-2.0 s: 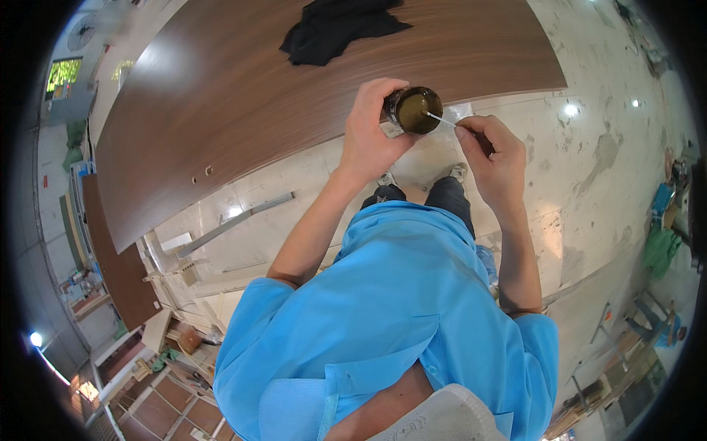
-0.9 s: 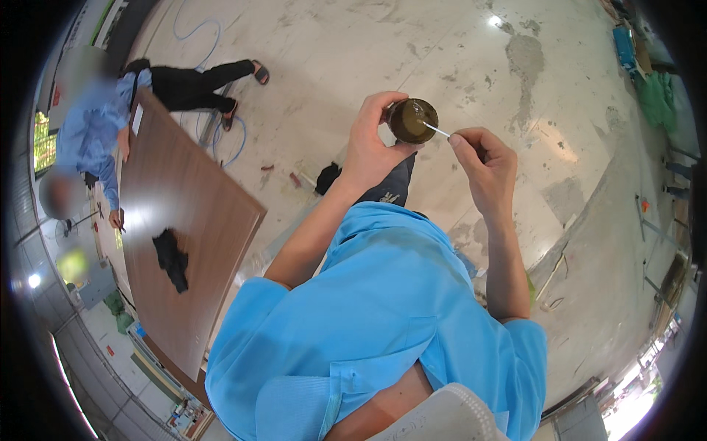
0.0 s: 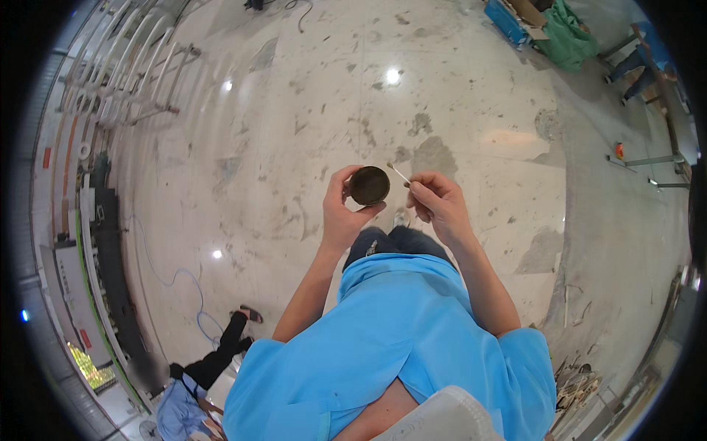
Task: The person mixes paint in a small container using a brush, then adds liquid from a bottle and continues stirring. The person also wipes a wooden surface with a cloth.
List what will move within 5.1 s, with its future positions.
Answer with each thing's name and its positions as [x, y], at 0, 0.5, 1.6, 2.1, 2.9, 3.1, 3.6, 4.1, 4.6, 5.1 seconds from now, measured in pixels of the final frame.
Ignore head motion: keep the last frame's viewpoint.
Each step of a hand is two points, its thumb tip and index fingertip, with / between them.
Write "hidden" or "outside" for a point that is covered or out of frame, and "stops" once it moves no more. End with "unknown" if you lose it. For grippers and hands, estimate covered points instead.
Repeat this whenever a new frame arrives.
small dark glass jar: [368, 185] [412, 8] outside outside outside outside outside stops
cotton swab: [400, 174] outside hidden outside outside outside outside stops
left hand: [382, 206]/[361, 167] [416, 21]/outside outside outside outside outside outside stops
right hand: [418, 184]/[411, 186] outside outside outside outside outside outside stops

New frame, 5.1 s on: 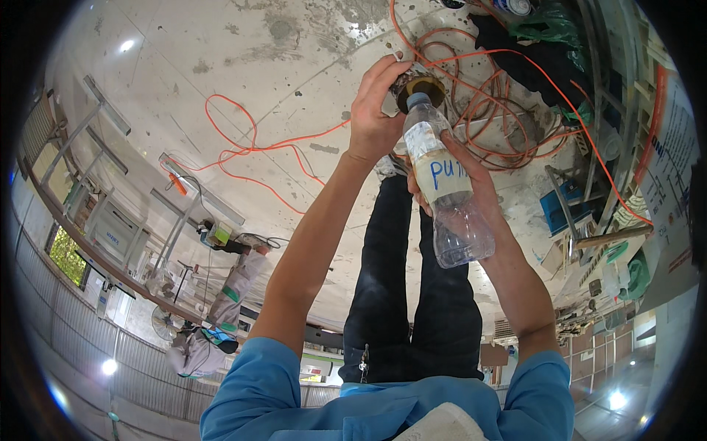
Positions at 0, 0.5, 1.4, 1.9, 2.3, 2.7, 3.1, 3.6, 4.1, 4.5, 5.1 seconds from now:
small dark glass jar: [418, 87] [414, 88] [413, 90] [414, 91] [413, 96] [414, 101] [414, 105] [414, 106] [405, 104] [400, 98] [404, 95]
cotton swab: [398, 54] [394, 56] [394, 59] [393, 59] [395, 62] [400, 71] [403, 76] [402, 78] [385, 71] [372, 64] [380, 61]
clear labeled plastic bottle with blue cap: [444, 180] [444, 180] [439, 184] [427, 186] [424, 189] [427, 192] [431, 195] [431, 195] [426, 190] stops
left hand: [406, 106]/[410, 65] [419, 109]/[405, 67] [400, 109]/[406, 69] [411, 112]/[404, 70] [405, 113]/[406, 73] [407, 118]/[409, 81] [405, 119]/[413, 85] [405, 124]/[411, 87] [399, 120]/[399, 81] [398, 115]/[391, 75] [398, 111]/[398, 72]
right hand: [447, 134]/[415, 149] [443, 136]/[413, 147] [440, 139]/[409, 153] [430, 146]/[406, 155] [422, 154]/[409, 158] [422, 160]/[413, 161] [423, 168]/[418, 166] [423, 165]/[416, 167] [424, 152]/[403, 160] stops

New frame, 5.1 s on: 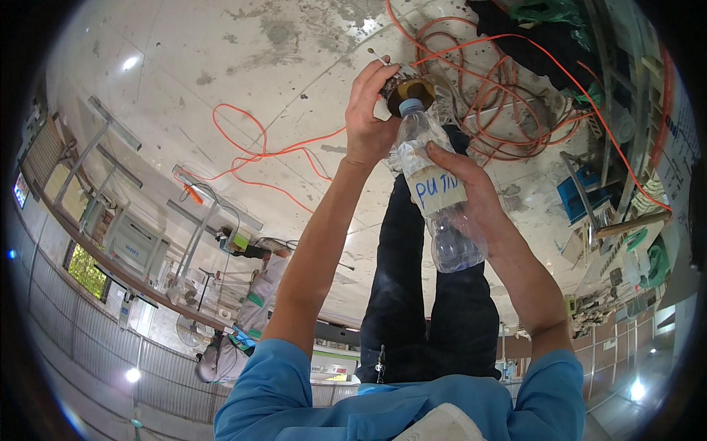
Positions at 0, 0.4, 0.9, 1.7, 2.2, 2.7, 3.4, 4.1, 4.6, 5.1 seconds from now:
small dark glass jar: [408, 90] [412, 91] [414, 88] [410, 55] [400, 22] [384, 10] [363, 11] [352, 34] [351, 37] [357, 31]
cotton swab: [379, 57] [385, 58] [389, 57] [384, 27] outside outside outside [326, 17] [323, 20] [328, 13]
clear labeled plastic bottle with blue cap: [437, 185] [442, 184] [446, 180] [446, 132] [428, 75] [406, 47] outside outside stops
long metal stirring rod with orange-stained tip: hidden hidden hidden outside outside outside outside outside outside [412, 2]
left hand: [403, 107]/[399, 67] [417, 110]/[403, 67] [411, 106]/[406, 65] [408, 74]/[396, 33] [397, 41]/[388, 5] [389, 24]/outside [374, 26]/outside [366, 47]/[339, 24] [365, 47]/[337, 26] [371, 45]/[345, 20]
right hand: [432, 144]/[410, 156] [439, 143]/[415, 155] [442, 139]/[419, 151] [439, 90]/[416, 107] [425, 50]/[407, 60] [403, 29]/[391, 39] outside outside outside [393, 2]/[388, 1]

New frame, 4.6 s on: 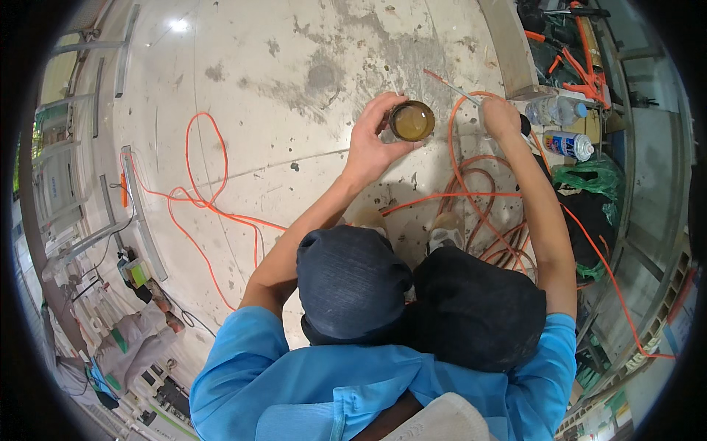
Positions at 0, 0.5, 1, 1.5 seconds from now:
small dark glass jar: [411, 121] [421, 119] [426, 126] [425, 127]
cotton swab: [395, 83] [406, 79] [413, 83] [413, 85]
long metal stirring rod with orange-stained tip: [475, 99] [572, 107] [559, 130] [558, 157]
left hand: [418, 143]/[405, 100] [424, 144]/[417, 99] [428, 150]/[422, 105] [425, 151]/[420, 106]
right hand: [489, 108]/[488, 105] [531, 97]/[519, 94] [480, 133]/[475, 125] [480, 138]/[477, 132]

